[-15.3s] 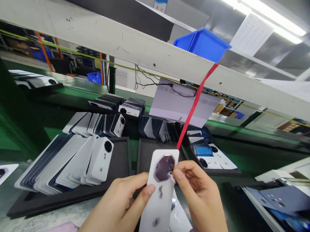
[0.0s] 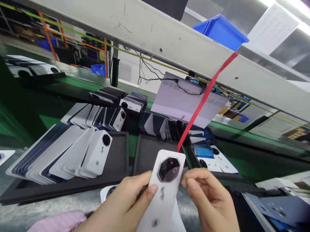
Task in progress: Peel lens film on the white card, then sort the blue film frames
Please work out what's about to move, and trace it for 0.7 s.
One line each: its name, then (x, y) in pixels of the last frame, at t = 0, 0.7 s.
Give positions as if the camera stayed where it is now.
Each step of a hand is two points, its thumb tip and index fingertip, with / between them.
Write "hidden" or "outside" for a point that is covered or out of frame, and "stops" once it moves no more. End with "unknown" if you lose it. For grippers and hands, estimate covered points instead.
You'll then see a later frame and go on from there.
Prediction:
right hand: (186, 176)/(184, 184) (180, 173)/(178, 179)

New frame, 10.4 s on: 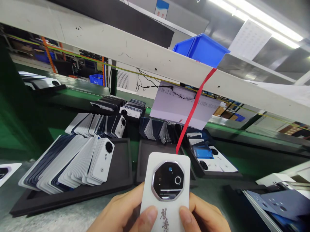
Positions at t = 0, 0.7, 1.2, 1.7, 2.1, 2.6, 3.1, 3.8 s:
white phone back panel with black camera lens: hidden (162, 189) (161, 186) (162, 195) (165, 202) (165, 202) (165, 201) (198, 222)

